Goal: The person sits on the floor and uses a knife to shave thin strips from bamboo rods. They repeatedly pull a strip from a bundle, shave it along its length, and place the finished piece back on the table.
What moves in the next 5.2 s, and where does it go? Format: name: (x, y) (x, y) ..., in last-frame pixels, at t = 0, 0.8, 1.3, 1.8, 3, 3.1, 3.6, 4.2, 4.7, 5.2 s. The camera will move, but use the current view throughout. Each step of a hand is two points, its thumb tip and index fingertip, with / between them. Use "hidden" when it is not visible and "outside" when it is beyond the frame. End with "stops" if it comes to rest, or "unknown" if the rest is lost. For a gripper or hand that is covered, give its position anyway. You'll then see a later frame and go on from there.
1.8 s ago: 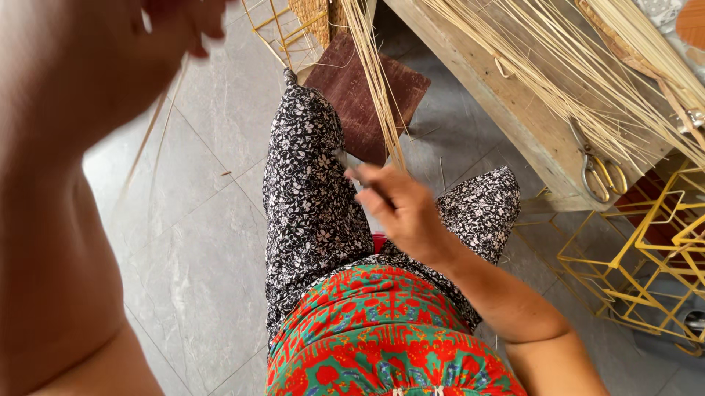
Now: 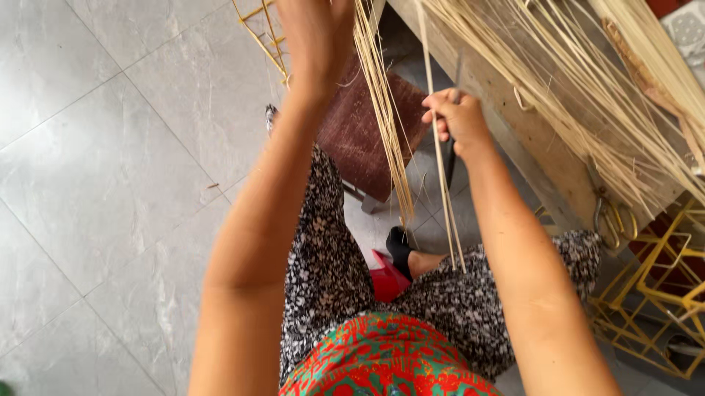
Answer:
knife with black and red handle: (454, 123) (405, 120) (392, 111) (553, 101) (587, 13) (602, 11) outside (544, 104) (547, 191) (515, 247)
thin bamboo strip: (436, 137) (389, 112) hidden hidden hidden hidden hidden hidden hidden hidden
long thin bamboo strip: hidden hidden hidden hidden hidden hidden outside (513, 84) (315, 82) (271, 107)
left hand: (340, 1)/outside (347, 14)/(351, 10) (365, 15)/(368, 7) (373, 21)/(379, 11) (397, 30)/(402, 24) (401, 31)/(406, 25) (430, 43)/(437, 42) (505, 85)/(519, 77) (214, 22)/(221, 13) (185, 122)/(114, 109)
right hand: (431, 97)/(430, 102) (384, 102)/(385, 107) (383, 112)/(390, 117) (544, 80)/(537, 82) (580, 22)/(587, 25) (591, 18)/(598, 20) outside (525, 100)/(534, 100) (523, 196)/(528, 193) (484, 250)/(482, 251)

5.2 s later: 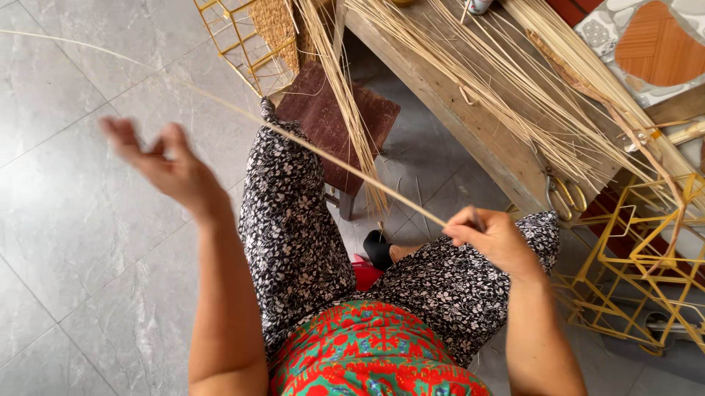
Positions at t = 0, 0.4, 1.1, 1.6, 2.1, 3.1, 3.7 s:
knife with black and red handle: (477, 223) (426, 223) (427, 255) (426, 262) (424, 264) (425, 262) (426, 255)
long thin bamboo strip: (248, 114) (225, 162) (266, 285) (250, 304) (252, 311) stops
left hand: (169, 124)/(105, 114) (376, 241)/(390, 210) (379, 220)/(382, 211) (392, 232)/(402, 212) (392, 228)/(404, 206) (391, 223)/(406, 205) (397, 225)/(408, 208)
right hand: (450, 229)/(450, 231) (400, 218)/(397, 226) (442, 247)/(418, 197) (444, 248)/(420, 202) (443, 249)/(424, 202) (442, 243)/(424, 200) (445, 232)/(428, 202)

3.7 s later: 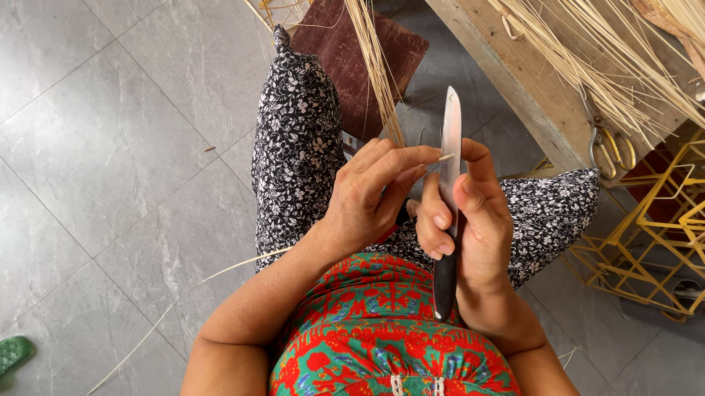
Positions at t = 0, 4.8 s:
knife with black and red handle: (448, 205) (354, 196)
long thin bamboo strip: (262, 256) (318, 171)
left hand: (417, 171)/(432, 151) (368, 72)/(346, 61)
right hand: (472, 179)/(456, 144) (341, 165)/(329, 166)

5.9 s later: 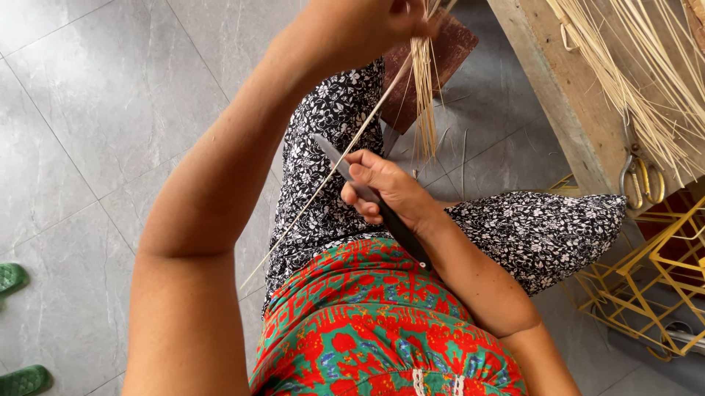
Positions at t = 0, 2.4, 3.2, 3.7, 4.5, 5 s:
knife with black and red handle: (369, 198) (397, 183) (531, 86) outside (573, 43) (469, 70)
long thin bamboo strip: (352, 145) hidden (388, 69) (399, 12) (523, 79) (444, 77)
right hand: (354, 165)/(343, 167) (387, 196)/(372, 175) (507, 35)/(505, 19) outside (530, 24)/(518, 32) (434, 49)/(433, 59)

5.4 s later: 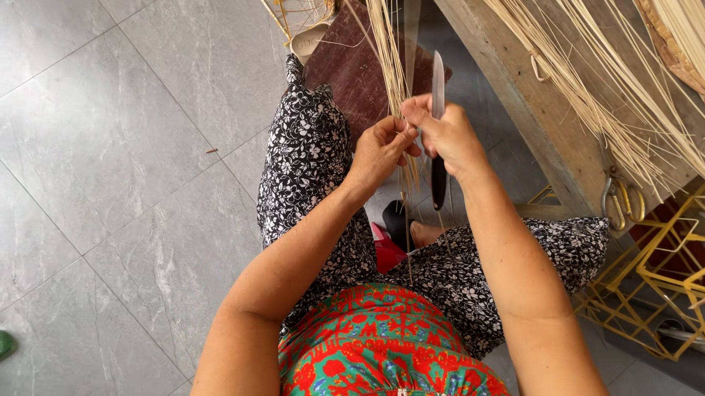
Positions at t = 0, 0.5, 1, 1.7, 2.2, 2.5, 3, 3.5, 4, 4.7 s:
knife with black and red handle: (437, 130) (446, 173) (636, 149) (454, 93) (435, 114) (469, 156) (519, 211) (495, 222) (513, 256) (491, 291)
long thin bamboo strip: (408, 126) (397, 124) (355, 103) (341, 90) (345, 85) (344, 90) (364, 100) (365, 134) (356, 193) (362, 194)
thin bamboo strip: hidden (411, 129) (612, 143) (434, 71) (410, 87) hidden hidden hidden hidden hidden
left hand: (413, 129)/(413, 136) (398, 118)/(403, 124) (353, 90)/(351, 64) (347, 90)/(342, 62) (349, 84)/(345, 57) (345, 80)/(334, 50) (361, 99)/(368, 93) (442, 197)/(459, 177) (443, 236)/(494, 202) (438, 248)/(480, 212)
right hand: (409, 110)/(407, 114) (418, 156)/(412, 161) (668, 102)/(662, 87) (429, 71)/(423, 67) (412, 91)/(412, 85) (450, 132)/(433, 137) (484, 207)/(477, 208) (496, 207)/(456, 193) (540, 268)/(503, 207) (528, 283)/(500, 209)

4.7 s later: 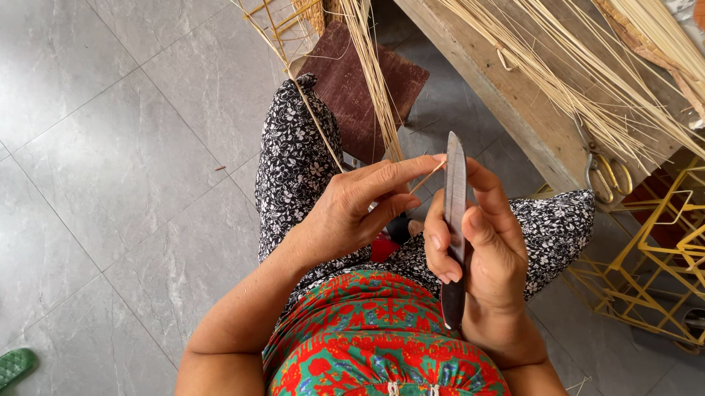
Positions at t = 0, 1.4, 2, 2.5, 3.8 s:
knife with black and red handle: (454, 229) (455, 229) (452, 224) (438, 213) (442, 194)
long thin bamboo strip: (334, 154) (324, 156) (323, 156) (315, 147) (407, 146)
left hand: (410, 204)/(436, 156) (399, 190)/(439, 155) (396, 185)/(437, 154) (414, 175)/(418, 155) (411, 155)/(420, 137)
right hand: (482, 212)/(456, 156) (477, 214)/(458, 161) (473, 205)/(454, 160) (455, 187)/(435, 148) (464, 162)/(442, 131)

